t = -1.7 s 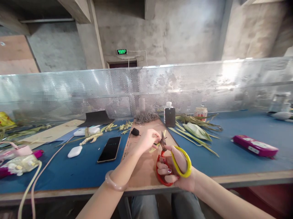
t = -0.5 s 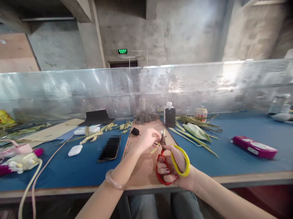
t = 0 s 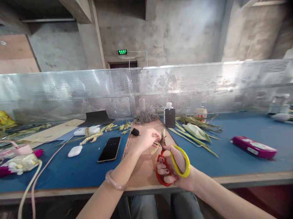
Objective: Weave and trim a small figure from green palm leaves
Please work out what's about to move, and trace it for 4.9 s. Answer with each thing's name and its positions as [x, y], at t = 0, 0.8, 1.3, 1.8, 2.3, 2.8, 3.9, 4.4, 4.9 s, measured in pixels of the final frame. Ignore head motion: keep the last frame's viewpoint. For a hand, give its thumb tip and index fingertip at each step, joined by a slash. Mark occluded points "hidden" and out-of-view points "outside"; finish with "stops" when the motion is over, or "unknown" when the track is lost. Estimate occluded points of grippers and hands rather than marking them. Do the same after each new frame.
scissors with red and yellow handles: [167, 155] [167, 153] [168, 152] [169, 152] [170, 152] [170, 151] stops
small woven palm leaf figure: [158, 145] [159, 140] [160, 138] [159, 140] [160, 141] [160, 138] stops
left hand: [160, 139]/[161, 140] [160, 137]/[160, 138] [159, 136]/[159, 137] [159, 136]/[159, 137] [160, 135]/[159, 135] [161, 132]/[159, 132] stops

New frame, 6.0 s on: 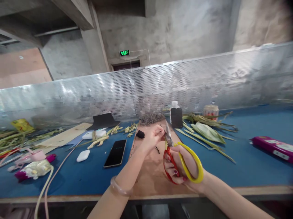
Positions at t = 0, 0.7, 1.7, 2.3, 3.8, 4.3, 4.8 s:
scissors with red and yellow handles: [174, 151] [196, 134] [181, 126] [183, 125] [182, 126] [182, 126] [180, 128]
left hand: [166, 132]/[163, 133] [162, 128]/[159, 130] [166, 132]/[165, 131] [167, 136]/[167, 136] [163, 134]/[168, 136] [168, 134]/[170, 136] [173, 140]/[170, 139]
right hand: [169, 149]/[171, 159] [182, 134]/[185, 140] [171, 136]/[175, 132] [171, 132]/[176, 130] [170, 134]/[175, 130] [171, 135]/[174, 131] [169, 136]/[173, 132]

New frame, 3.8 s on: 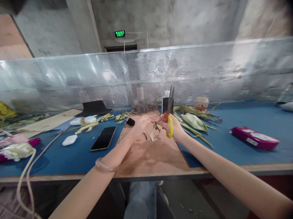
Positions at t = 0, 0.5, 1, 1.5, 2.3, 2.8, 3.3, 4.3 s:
left hand: [150, 121]/[155, 124] [155, 121]/[157, 124] [159, 128]/[157, 127] [157, 126]/[157, 126] [160, 128]/[160, 128] [157, 127]/[158, 125] [156, 124]/[158, 124] [158, 128]/[160, 127]

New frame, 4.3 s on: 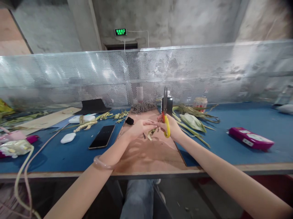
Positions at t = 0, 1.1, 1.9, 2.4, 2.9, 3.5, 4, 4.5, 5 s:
scissors with red and yellow handles: [165, 114] [175, 142] [169, 172] [168, 165] [169, 167] [171, 166] [169, 158] [167, 153] [166, 151]
small woven palm leaf figure: [152, 131] [157, 129] [159, 128] [158, 130] stops
right hand: [155, 123]/[159, 119] [166, 135]/[166, 143] [163, 162]/[162, 185] [163, 157]/[160, 173] [163, 157]/[160, 176] [166, 157]/[163, 176] [165, 149]/[163, 164] [163, 145]/[160, 158] [162, 142]/[160, 156]

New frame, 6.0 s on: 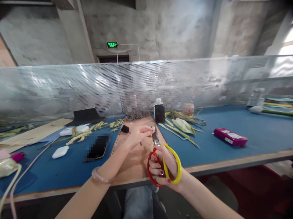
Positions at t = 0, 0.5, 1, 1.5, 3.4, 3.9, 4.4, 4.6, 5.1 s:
scissors with red and yellow handles: [160, 153] [160, 153] [160, 152] [165, 157] [190, 137] [191, 136] [177, 117] [172, 119] [171, 124]
small woven palm leaf figure: [153, 136] [152, 136] [153, 136] [154, 140] stops
left hand: [154, 132]/[155, 132] [154, 133]/[156, 132] [154, 133]/[155, 133] [146, 128]/[146, 129] unknown
right hand: [155, 147]/[156, 159] [155, 147]/[157, 159] [156, 147]/[159, 160] [163, 148]/[162, 163] [189, 129]/[183, 141] [187, 130]/[182, 140] [170, 113]/[170, 123] [168, 116]/[166, 124] [166, 121]/[165, 129]

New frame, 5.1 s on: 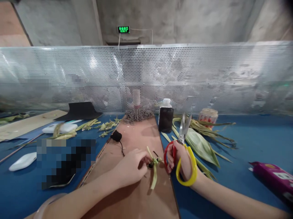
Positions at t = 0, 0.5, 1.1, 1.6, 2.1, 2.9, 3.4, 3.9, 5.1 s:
scissors with red and yellow handles: [181, 147] [180, 149] [181, 148] [181, 147] [178, 144] [170, 158] [170, 158] hidden [176, 157]
small woven palm leaf figure: [154, 163] [156, 163] [155, 162] [156, 165] [145, 142] [149, 147] [149, 148] [150, 146] [147, 141]
left hand: [145, 165]/[151, 164] [150, 164]/[152, 165] [150, 165]/[156, 159] [155, 166]/[158, 161] [142, 147]/[143, 138] [144, 151]/[148, 145] [144, 152]/[148, 148] [145, 151]/[139, 135] [146, 145]/[148, 147]
right hand: [174, 140]/[170, 152] [173, 143]/[168, 156] [174, 141]/[170, 151] [175, 140]/[171, 151] [167, 147]/[171, 154] [162, 165]/[168, 169] [162, 167]/[170, 171] unknown

